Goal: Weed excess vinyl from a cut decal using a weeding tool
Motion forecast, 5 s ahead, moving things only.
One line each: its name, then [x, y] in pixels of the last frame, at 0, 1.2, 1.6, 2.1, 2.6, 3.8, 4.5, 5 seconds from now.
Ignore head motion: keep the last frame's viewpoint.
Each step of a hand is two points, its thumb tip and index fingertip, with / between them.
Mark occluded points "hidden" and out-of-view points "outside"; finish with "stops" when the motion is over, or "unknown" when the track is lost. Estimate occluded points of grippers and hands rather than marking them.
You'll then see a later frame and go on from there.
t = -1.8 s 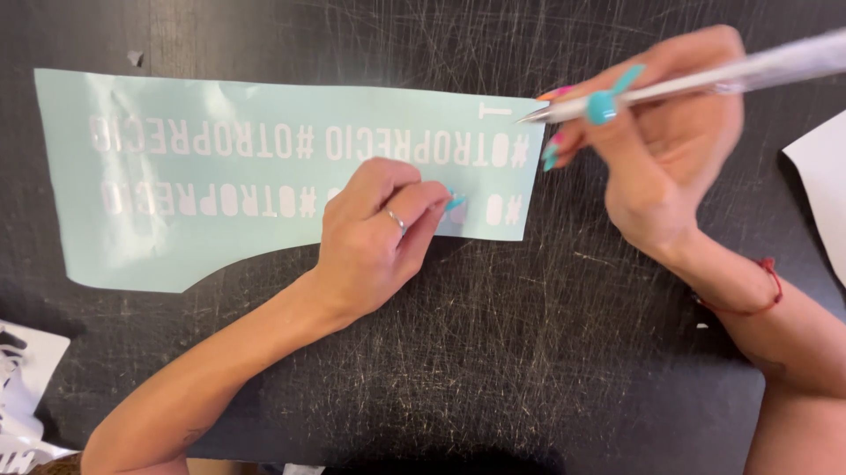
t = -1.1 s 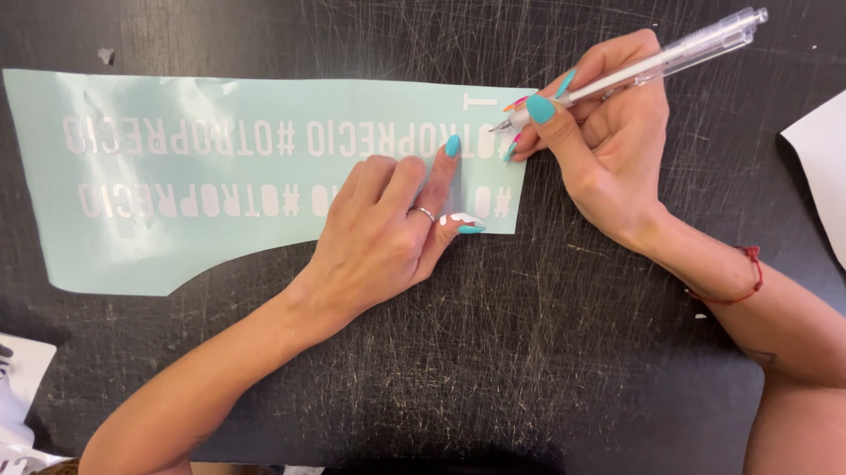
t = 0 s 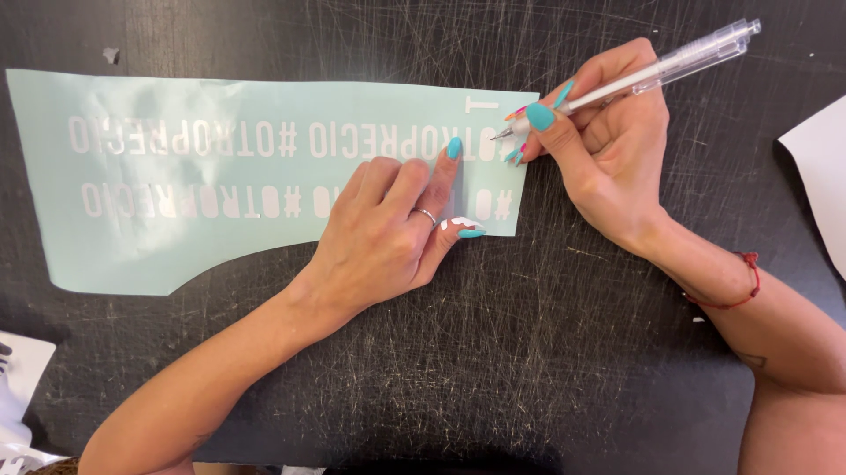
white and clear weeding pen: [628, 82] [635, 87] [640, 88] [628, 174] [610, 158] [605, 164] [602, 168] [616, 161]
left hand: [464, 218]/[452, 151] [481, 154]/[478, 146] [473, 128]/[464, 132] [455, 276]/[473, 226] [451, 276]/[472, 227] [446, 278]/[468, 232] [470, 230]/[468, 205] [467, 212]/[471, 213]
right hand: [534, 107]/[584, 94] [540, 115]/[589, 101] [545, 112]/[598, 99] [540, 190]/[585, 171] [525, 181]/[567, 166] [524, 190]/[563, 174] [517, 194]/[543, 194] [528, 185]/[575, 171]

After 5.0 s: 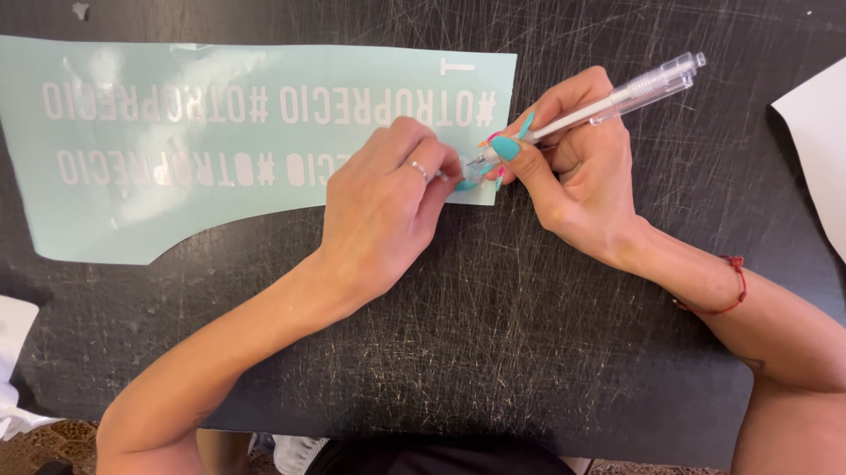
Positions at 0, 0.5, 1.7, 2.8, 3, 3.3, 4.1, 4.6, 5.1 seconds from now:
white and clear weeding pen: [588, 112] [541, 129] [510, 130] stops
mint vinyl decal sheet with white lettering: [251, 135] [251, 135] [248, 136] [242, 139] [242, 139] [242, 139] [242, 139] [242, 139] [241, 170]
left hand: [441, 173]/[444, 173] [374, 240]/[368, 244] [389, 242]/[392, 197] [380, 246]/[387, 197] [375, 244]/[384, 192] [384, 245]/[387, 183] [391, 245]/[390, 186] [394, 248]/[399, 186] [387, 246]/[395, 204]
right hand: [499, 141]/[546, 124] [459, 152]/[497, 133] [438, 160]/[475, 144] [442, 164]/[476, 146] [440, 161]/[475, 143] [438, 166]/[475, 148] [437, 163]/[478, 146] [434, 169]/[473, 151] [438, 162]/[478, 146]

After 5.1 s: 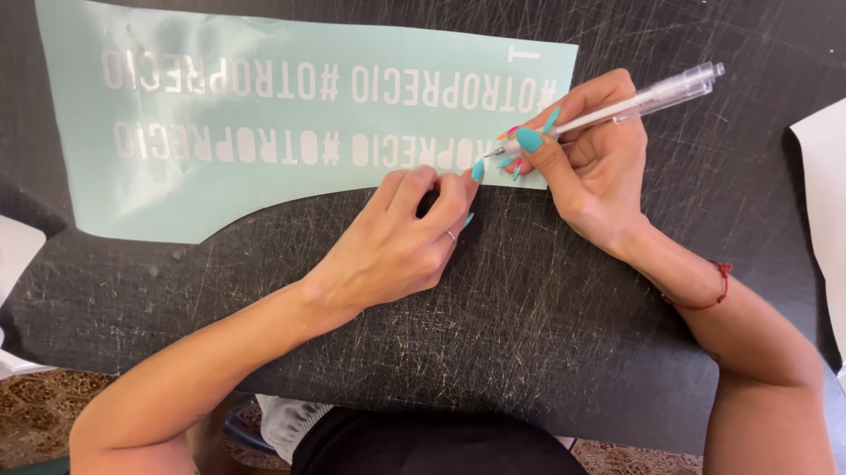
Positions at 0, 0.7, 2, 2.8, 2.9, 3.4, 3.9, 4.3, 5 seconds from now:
white and clear weeding pen: [603, 113] [606, 109] [597, 118] [593, 119] [591, 121] [591, 120] [592, 119] [588, 122] [594, 184]
left hand: [455, 209]/[469, 169] [445, 226]/[461, 186] [440, 232]/[461, 181] [440, 232]/[460, 182] [441, 233]/[458, 183] [441, 232]/[457, 184] [442, 229]/[456, 186] [441, 232]/[457, 185] [423, 201]/[432, 203]
right hand: [524, 132]/[568, 120] [524, 128]/[570, 117] [518, 142]/[557, 130] [516, 146]/[554, 130] [514, 146]/[552, 130] [513, 147]/[553, 132] [514, 145]/[554, 130] [513, 147]/[543, 138] [524, 190]/[546, 195]

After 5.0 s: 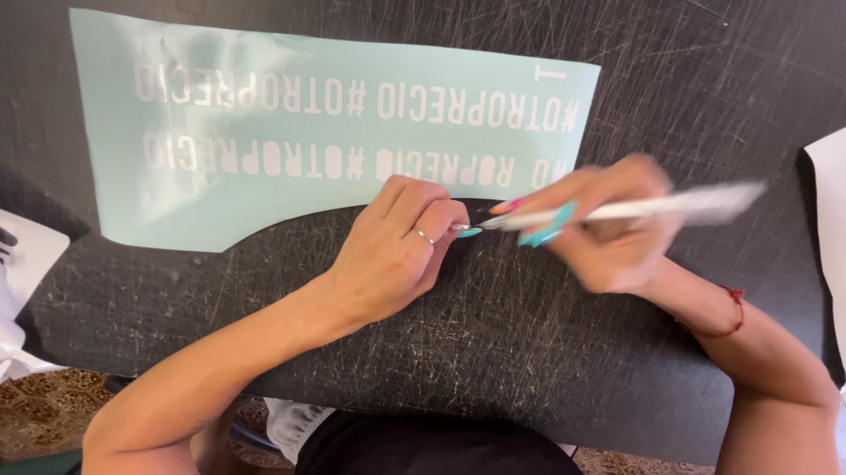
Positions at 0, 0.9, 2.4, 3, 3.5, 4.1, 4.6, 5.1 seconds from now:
white and clear weeding pen: [621, 210] [613, 116] [613, 115] [617, 115] [618, 123] [628, 124] [589, 135] [584, 137]
clump of tiny white vinyl scraps: [460, 227] [472, 238] [470, 240] [464, 217] hidden hidden [440, 208] hidden
left hand: [445, 215]/[455, 218] [466, 229]/[468, 196] [479, 238]/[471, 206] [465, 212]/[471, 186] [488, 176]/[482, 164] [452, 208]/[454, 212] [435, 214]/[450, 190] [433, 226]/[454, 199]
right hand: [550, 211]/[572, 218] [529, 138]/[572, 124] [530, 137]/[572, 126] [534, 137]/[580, 124] [535, 146]/[580, 133] [543, 142]/[582, 130] [509, 160]/[551, 143] [506, 161]/[548, 145]

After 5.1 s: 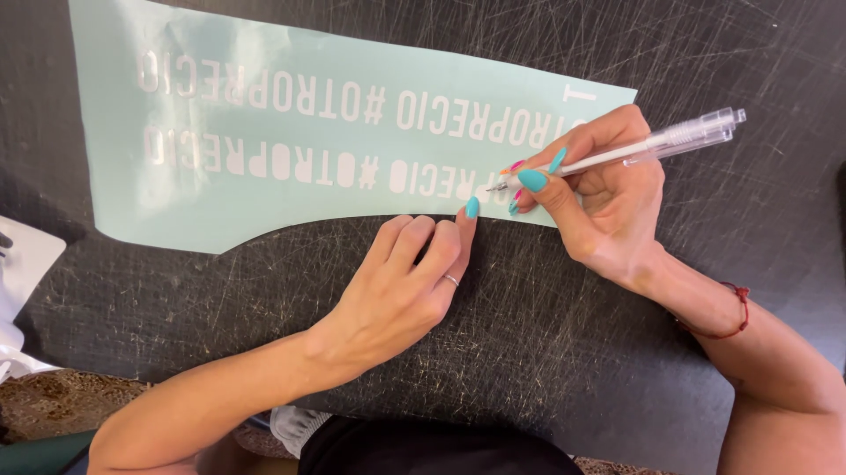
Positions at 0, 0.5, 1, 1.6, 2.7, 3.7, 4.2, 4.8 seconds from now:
white and clear weeding pen: [617, 152] [616, 151] [612, 155] [617, 152] [653, 142] [652, 143] [641, 146] [651, 143]
left hand: [447, 239]/[470, 211] [444, 237]/[463, 205] [447, 241]/[479, 186] [444, 236]/[486, 191] [451, 222]/[490, 189] [453, 220]/[492, 184] [450, 221]/[490, 187] [455, 223]/[497, 184]
right hand: [529, 174]/[575, 158] [528, 173]/[576, 158] [526, 178]/[571, 162] [530, 178]/[577, 161] [560, 159]/[614, 148] [560, 162]/[605, 148] [549, 165]/[598, 153] [560, 161]/[608, 152]

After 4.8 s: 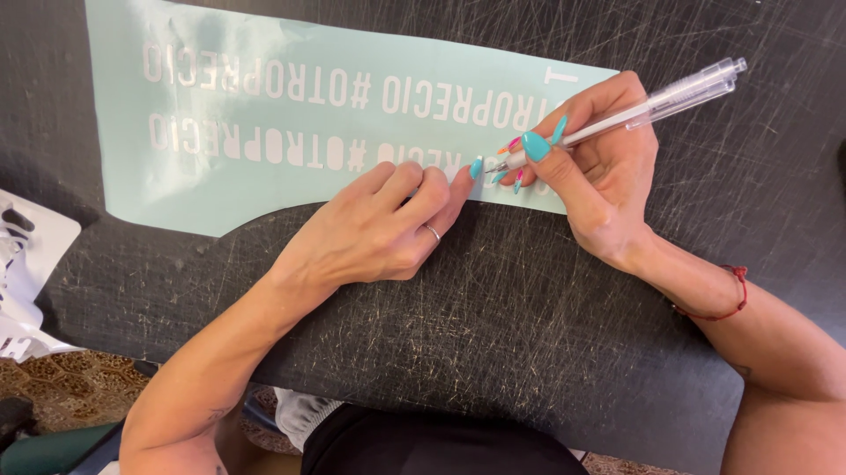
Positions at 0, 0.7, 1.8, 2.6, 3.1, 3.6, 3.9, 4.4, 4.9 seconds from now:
white and clear weeding pen: [616, 117] [616, 118] [636, 115] [636, 118] [627, 123] [603, 129] [593, 131] stops
clump of tiny white vinyl scraps: hidden hidden hidden [450, 234] [450, 231] [438, 230] [434, 229] [440, 187] hidden
left hand: [434, 204]/[474, 166] [445, 210]/[464, 170] [449, 205]/[466, 164] [451, 223]/[478, 170] [454, 221]/[480, 169] [445, 228]/[466, 171] [442, 226]/[462, 174] [443, 190]/[454, 170] [450, 172]/[452, 166]
right hand: [530, 139]/[576, 129] [529, 140]/[575, 127] [545, 135]/[595, 124] [548, 140]/[595, 126] [539, 147]/[582, 132] [518, 155]/[556, 145] [510, 152]/[539, 156] [507, 155]/[546, 147] [507, 153]/[539, 156]

